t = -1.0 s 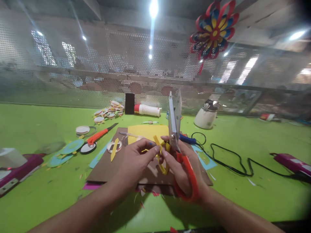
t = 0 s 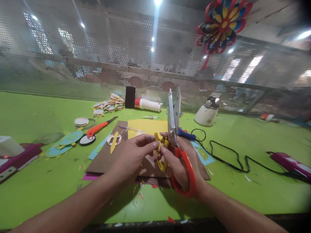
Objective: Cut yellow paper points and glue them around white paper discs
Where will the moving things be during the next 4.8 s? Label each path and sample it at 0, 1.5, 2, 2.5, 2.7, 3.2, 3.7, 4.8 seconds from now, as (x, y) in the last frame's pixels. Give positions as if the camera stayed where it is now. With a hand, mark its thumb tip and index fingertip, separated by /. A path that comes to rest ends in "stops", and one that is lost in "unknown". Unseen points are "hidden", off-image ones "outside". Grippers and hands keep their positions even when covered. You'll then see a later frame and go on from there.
large scissors with red and yellow handles: (173, 140) (164, 146) (160, 157) stops
small yellow paper strip: (158, 138) (141, 119) (133, 116) (132, 119) stops
left hand: (160, 144)/(158, 142) (137, 122)/(138, 124) (132, 119)/(134, 122) (133, 120)/(134, 125) (134, 120)/(135, 125) (133, 120)/(134, 127) (133, 122)/(132, 129) (134, 120)/(135, 126)
right hand: (162, 148)/(160, 137) (159, 151)/(155, 149) (153, 163)/(151, 164) (155, 162)/(151, 156) (154, 161)/(151, 156) (154, 162)/(151, 161) (154, 162)/(150, 161) (154, 161)/(153, 164)

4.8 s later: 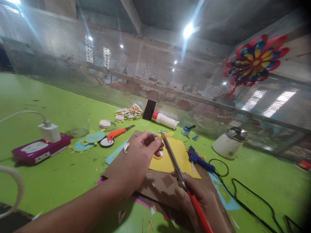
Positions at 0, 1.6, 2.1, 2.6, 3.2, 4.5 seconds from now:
large scissors with red and yellow handles: (182, 183) (181, 183) (181, 184) (181, 185) (182, 208) (183, 197)
small yellow paper strip: (160, 137) (159, 137) (160, 137) (160, 138) (158, 152) (151, 126)
left hand: (164, 138)/(162, 143) (162, 139)/(163, 143) (163, 140)/(163, 143) (163, 141)/(162, 144) (165, 153)/(161, 156) (153, 130)/(151, 130)
right hand: (175, 186)/(171, 189) (175, 189)/(168, 182) (176, 190)/(168, 182) (175, 189)/(169, 180) (174, 215)/(167, 200) (197, 210)/(186, 196)

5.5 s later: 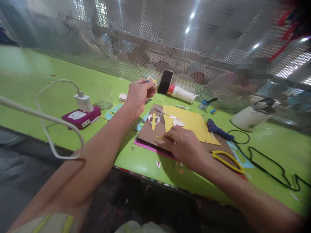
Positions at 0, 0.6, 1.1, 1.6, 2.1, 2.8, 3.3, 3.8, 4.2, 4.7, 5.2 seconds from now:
small yellow paper strip: (154, 82) (156, 87) (158, 89) (161, 92) (177, 108) (189, 127) (191, 121) (196, 121) (192, 126) (191, 126) (189, 128)
small yellow paper point: (159, 137) (159, 137) (159, 137) (148, 142) (186, 124) (191, 130) (197, 125) (200, 123) (194, 127) (193, 126) (193, 129)
left hand: (155, 84)/(154, 85) (156, 87)/(155, 89) (158, 90)/(157, 91) (161, 93)/(160, 94) (179, 109)/(177, 110) (195, 133)/(187, 136) (194, 123)/(191, 124) (200, 126)/(196, 125) (198, 127)/(190, 127) (195, 132)/(190, 132) (193, 134)/(190, 135)
right hand: (165, 139)/(167, 145) (146, 149)/(146, 153) (149, 148)/(147, 150) (153, 148)/(150, 144) (187, 123)/(190, 133) (190, 133)/(191, 138) (199, 125)/(197, 130) (204, 124)/(195, 127) (196, 124)/(193, 127) (195, 126)/(194, 131) (193, 127)/(193, 131)

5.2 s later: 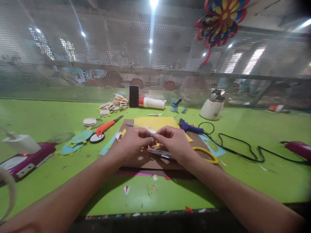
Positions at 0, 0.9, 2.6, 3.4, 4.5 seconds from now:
white paper disc with yellow points: (120, 136) (123, 137) (154, 144) (156, 146) (152, 140)
left hand: (156, 141)/(154, 144) (119, 136)/(114, 138) (153, 137)/(151, 139) (158, 144)/(157, 145) (156, 142)/(155, 138)
right hand: (153, 135)/(156, 139) (154, 135)/(157, 138) (156, 136)/(159, 138) (156, 139)/(156, 142) (164, 124)/(163, 127)

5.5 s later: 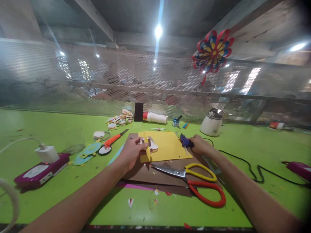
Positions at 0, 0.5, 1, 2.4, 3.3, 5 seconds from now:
blue hot glue gun: (186, 141) (193, 135) (192, 128) (171, 147) (166, 151) (178, 140)
left hand: (152, 144)/(150, 140) (153, 145)/(152, 141) (151, 146)/(150, 142) (150, 154)/(150, 152) unknown
right hand: (189, 146)/(189, 143) (191, 138)/(192, 138) (188, 132)/(187, 134) (173, 154)/(173, 154) (168, 156)/(168, 156) (176, 144)/(177, 142)

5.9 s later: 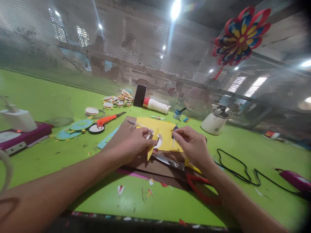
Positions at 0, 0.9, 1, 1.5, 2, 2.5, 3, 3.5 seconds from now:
small yellow paper point: (172, 132) (160, 142) (160, 143) (162, 144) (164, 144) (160, 141) stops
white paper disc with yellow points: (154, 140) (155, 145) stops
left hand: (159, 144)/(157, 139) (160, 150)/(156, 144) stops
right hand: (175, 133)/(173, 136) (163, 147)/(161, 148) (163, 146)/(162, 148) (166, 144)/(166, 146) (165, 143)/(166, 131) (166, 140)/(167, 119) (166, 142)/(167, 120) (165, 142)/(165, 122)

